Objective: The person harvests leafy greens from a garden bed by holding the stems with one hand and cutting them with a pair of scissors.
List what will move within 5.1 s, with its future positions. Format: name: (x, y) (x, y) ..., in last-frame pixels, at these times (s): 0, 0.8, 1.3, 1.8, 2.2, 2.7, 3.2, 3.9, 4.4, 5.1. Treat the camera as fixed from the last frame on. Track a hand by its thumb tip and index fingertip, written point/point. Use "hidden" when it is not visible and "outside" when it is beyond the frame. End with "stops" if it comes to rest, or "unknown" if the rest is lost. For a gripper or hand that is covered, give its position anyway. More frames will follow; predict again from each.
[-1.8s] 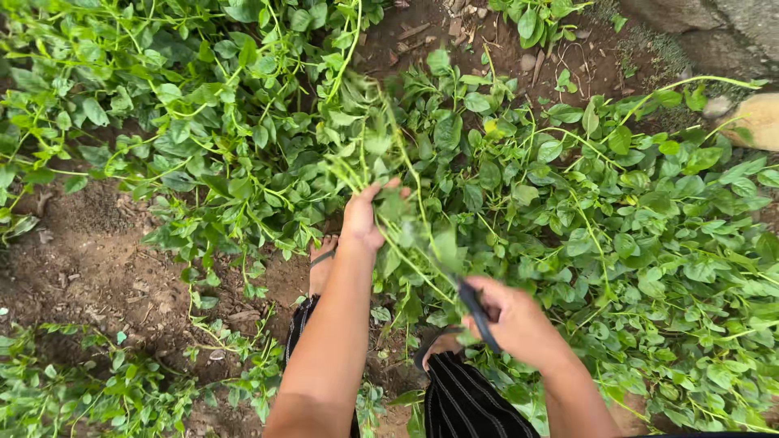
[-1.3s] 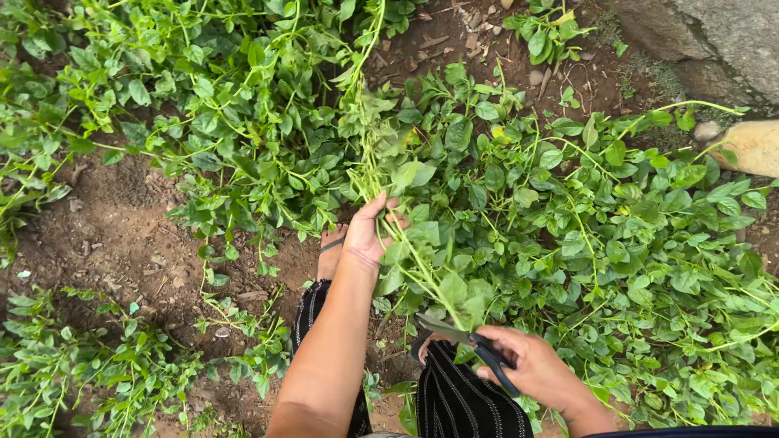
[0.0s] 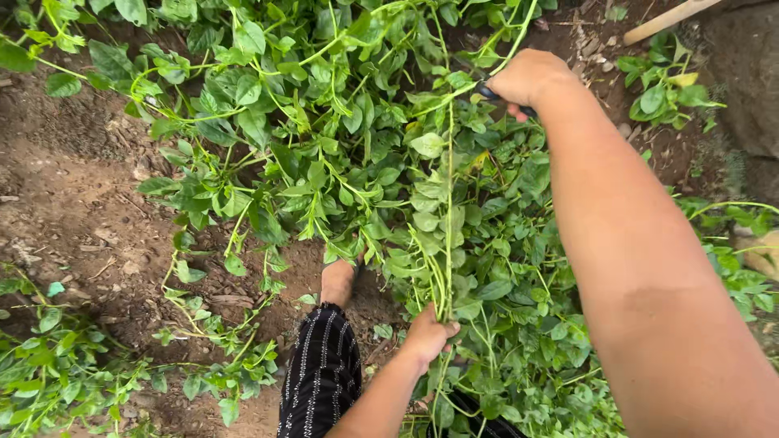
black-handled scissors: (483, 88) (454, 67) (441, 68) (483, 82) (487, 214) outside outside outside (531, 341) (570, 180)
bunch of leafy green stems: (438, 262) (432, 264) (438, 264) (438, 258) (447, 281) (413, 373) hidden (745, 358) (557, 198) (468, 186)
left hand: (456, 326)/(439, 304) (451, 336)/(448, 319) (457, 339)/(456, 322) (466, 326)/(459, 309) (493, 370)/(484, 342) (419, 402)/(415, 353) outside (694, 396)/(699, 360) (544, 248)/(543, 231) (465, 210)/(460, 200)
right hand: (492, 86)/(507, 106) (462, 73)/(481, 91) (446, 73)/(462, 87) (461, 118)/(486, 123) (469, 249)/(476, 226) outside outside outside (511, 364)/(511, 344) (561, 182)/(566, 176)

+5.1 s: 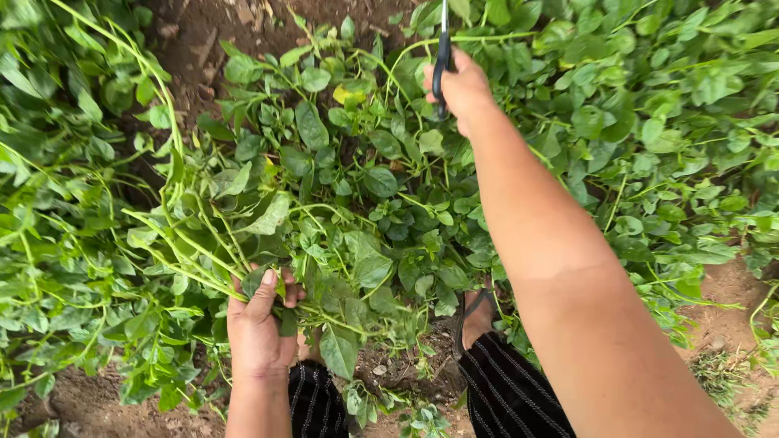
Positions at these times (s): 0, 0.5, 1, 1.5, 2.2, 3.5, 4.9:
black-handled scissors: (443, 51) (381, 82) (421, 24) (500, 19) (477, 72) (474, 37) (448, 47)
bunch of leafy green stems: (243, 255) (257, 239) (250, 237) (259, 242) (283, 235) (282, 240) (293, 259)
left hand: (271, 275)/(261, 269) (289, 261)/(287, 258) (284, 259)/(280, 253) (291, 258)/(286, 251) (326, 260)/(321, 245) (324, 262)/(321, 245) (329, 286)/(325, 274)
right hand: (428, 70)/(442, 48) (388, 117)/(392, 89) (436, 57)/(442, 21) (494, 61)/(513, 35) (487, 102)/(483, 94) (459, 71)/(473, 42) (428, 62)/(445, 36)

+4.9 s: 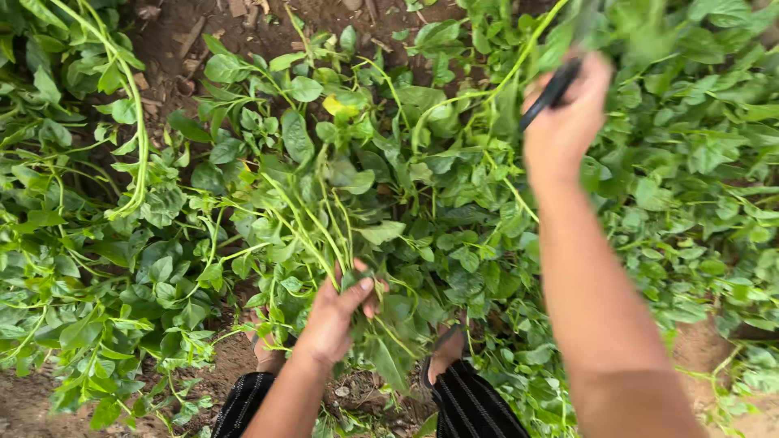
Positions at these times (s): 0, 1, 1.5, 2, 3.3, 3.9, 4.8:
black-handled scissors: (566, 71) (517, 199) (486, 207) (465, 197) (468, 104) (548, 159) (469, 332)
bunch of leafy green stems: (335, 243) (384, 183) (384, 185) (386, 186) (274, 301) (317, 306) (429, 392)
left hand: (369, 282)/(364, 268) (407, 212)/(397, 203) (406, 218)/(394, 212) (407, 219)/(396, 212) (313, 316)/(312, 310) (344, 337)/(343, 341) (429, 414)/(429, 409)
right hand: (537, 79)/(566, 58) (498, 224)/(498, 199) (477, 207)/(489, 229) (444, 199)/(460, 209) (440, 131)/(474, 99) (510, 181)/(546, 161) (459, 360)/(470, 327)

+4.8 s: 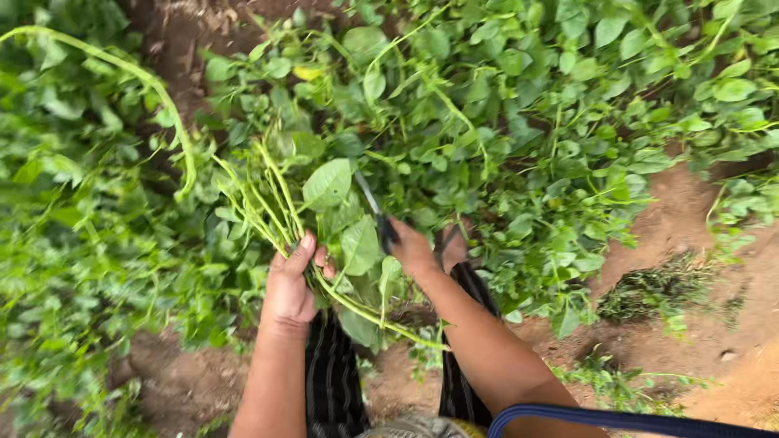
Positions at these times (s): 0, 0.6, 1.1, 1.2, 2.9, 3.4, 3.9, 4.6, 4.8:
black-handled scissors: (380, 219) (247, 400) (276, 315) (250, 368) (122, 425) (160, 426) outside (202, 324) (207, 321)
bunch of leafy green stems: (304, 225) outside outside outside hidden hidden outside (179, 323) (196, 301)
left hand: (307, 236)/(311, 237) outside outside outside unknown
right hand: (377, 239)/(382, 216) (247, 377)/(241, 364) (280, 339)/(276, 327) (253, 394)/(254, 387) (134, 437)/(145, 418) outside/(178, 423) outside (203, 329)/(215, 325) (206, 327)/(219, 322)

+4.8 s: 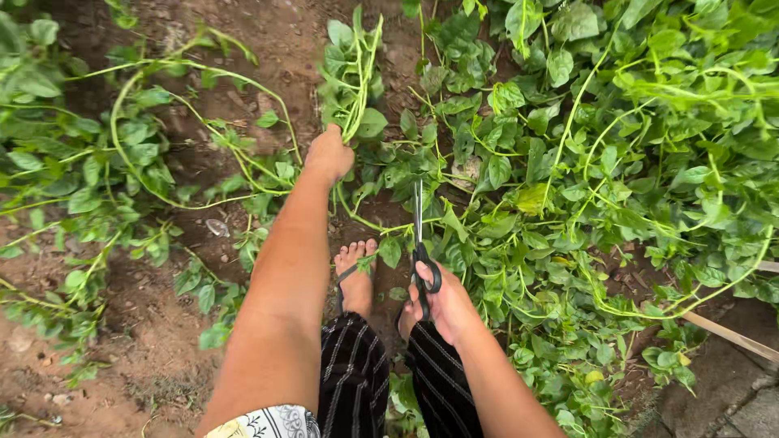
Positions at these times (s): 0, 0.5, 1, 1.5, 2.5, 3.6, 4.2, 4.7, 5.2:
black-handled scissors: (419, 247) (394, 230) (394, 224) (380, 251) (368, 262) (467, 229) (474, 197) (354, 83) (349, 80)
bunch of leafy green stems: (353, 103) (358, 105) (366, 114) (346, 132) (214, 141) outside outside (200, 46) (210, 41)
left hand: (344, 147)/(335, 136) (364, 153)/(351, 135) (354, 171)/(350, 151) (333, 186)/(337, 174) (202, 181)/(196, 154) outside outside (223, 88)/(215, 69) (239, 77)/(226, 59)
right hand: (420, 261)/(413, 266) (396, 233)/(396, 247) (391, 237)/(387, 243) (378, 262)/(373, 271) (362, 280)/(360, 278) (460, 249)/(453, 248) (457, 222)/(457, 205) (334, 105)/(352, 91) (328, 104)/(348, 92)

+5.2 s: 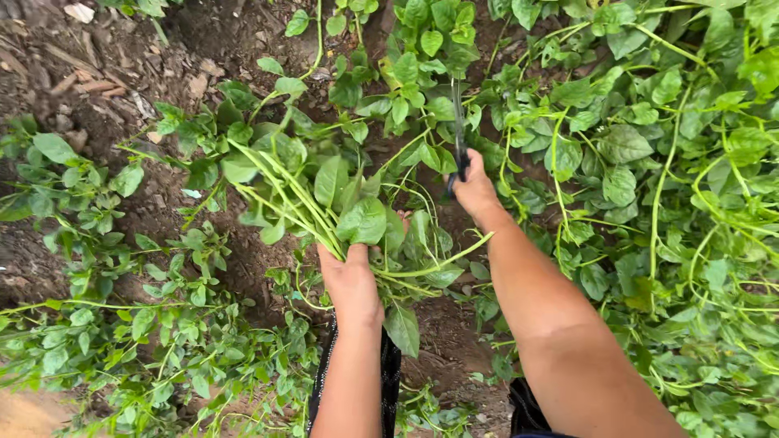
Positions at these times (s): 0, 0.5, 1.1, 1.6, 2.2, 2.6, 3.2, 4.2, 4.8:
black-handled scissors: (460, 140) (474, 171) (482, 164) (481, 101) (438, 123) (516, 52) (530, 74) (546, 209) (481, 341)
bunch of leafy green stems: (329, 213) (364, 204) (408, 197) (412, 199) (399, 203) (380, 191) (140, 186) (384, 132) (525, 165)
left hand: (363, 238)/(346, 220) (394, 232)/(387, 218) (441, 240)/(433, 220) (449, 234)/(445, 218) (438, 234)/(435, 219) (407, 221)/(397, 206) (213, 227)/(190, 219) (413, 195)/(407, 182) (538, 232)/(533, 224)
right hand: (444, 176)/(461, 151) (446, 213)/(460, 183) (485, 207)/(491, 176) (478, 114)/(515, 104) (439, 129)/(470, 123) (504, 93)/(519, 73) (505, 120)/(525, 93) (499, 254)/(513, 217) (455, 382)/(467, 337)

